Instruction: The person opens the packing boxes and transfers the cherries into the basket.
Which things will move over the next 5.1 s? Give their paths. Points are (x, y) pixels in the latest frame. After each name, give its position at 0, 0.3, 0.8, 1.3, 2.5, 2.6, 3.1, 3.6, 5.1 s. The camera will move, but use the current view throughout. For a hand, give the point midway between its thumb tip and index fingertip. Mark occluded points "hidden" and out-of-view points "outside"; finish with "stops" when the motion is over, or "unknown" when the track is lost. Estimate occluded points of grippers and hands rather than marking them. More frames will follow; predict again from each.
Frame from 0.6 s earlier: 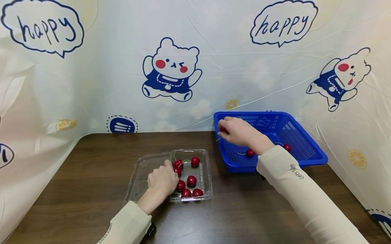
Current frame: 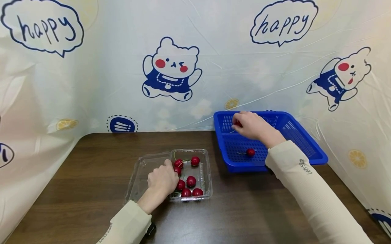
red cherry: (237, 123) (242, 123) (247, 123) (256, 127) hidden hidden hidden hidden (269, 154)
right hand: (228, 128) (233, 127) (239, 128) (248, 132) (252, 146) (252, 146) (251, 147) (250, 147) (245, 138)

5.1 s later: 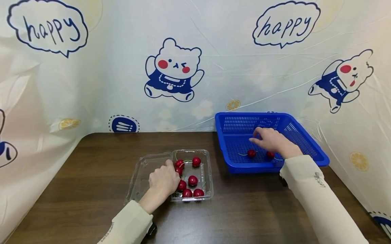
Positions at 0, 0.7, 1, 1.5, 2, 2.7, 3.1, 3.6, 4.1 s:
right hand: (247, 139) (238, 136) (230, 135) (224, 135) (211, 141) (191, 157) (187, 169) (183, 179) (182, 184)

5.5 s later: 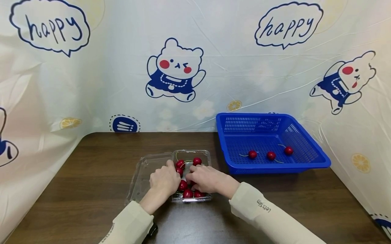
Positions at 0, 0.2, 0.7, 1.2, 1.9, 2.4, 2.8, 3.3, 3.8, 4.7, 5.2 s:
red cherry: (192, 182) (192, 182) (192, 180) (193, 177) (195, 165) (201, 156) (205, 150) (219, 139) (233, 133) (254, 134) (260, 136)
right hand: (185, 188) (185, 187) (185, 185) (184, 181) (185, 168) (191, 159) (194, 155) (208, 143) (221, 137) (244, 137) (250, 139)

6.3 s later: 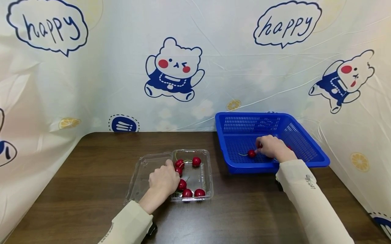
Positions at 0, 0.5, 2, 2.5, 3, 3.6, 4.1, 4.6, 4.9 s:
red cherry: (260, 145) (261, 146) (264, 157) stops
right hand: (251, 150) (251, 151) (252, 149) (251, 143) (248, 139) (232, 134) (219, 137) (207, 144) (202, 150)

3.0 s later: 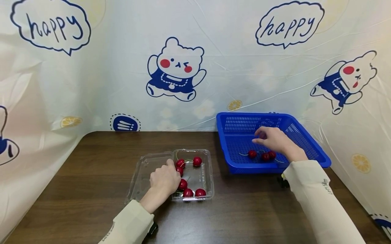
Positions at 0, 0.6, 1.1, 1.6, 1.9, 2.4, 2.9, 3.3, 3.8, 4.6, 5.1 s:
red cherry: (200, 193) (200, 193) (200, 193) (200, 193) (200, 193) (200, 193) (200, 193) (200, 193) (200, 193) (198, 188) (195, 187)
right hand: (249, 139) (234, 134) (220, 137) (208, 144) (204, 150) (195, 162) (191, 174) (190, 183) (190, 190) (188, 191) (185, 188)

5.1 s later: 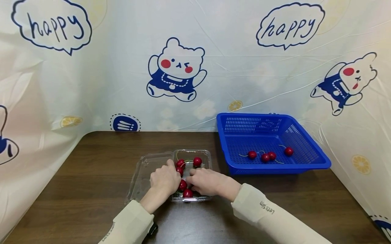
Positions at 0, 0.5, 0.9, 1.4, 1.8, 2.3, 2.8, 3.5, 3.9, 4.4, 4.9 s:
red cherry: (195, 187) (192, 186) (191, 185) (191, 185) (191, 182) (191, 175) (191, 168) (194, 156) (198, 150) (211, 137) (224, 129)
right hand: (185, 188) (186, 186) (186, 185) (185, 184) (185, 183) (184, 177) (184, 171) (185, 159) (189, 153) (202, 140) (214, 131)

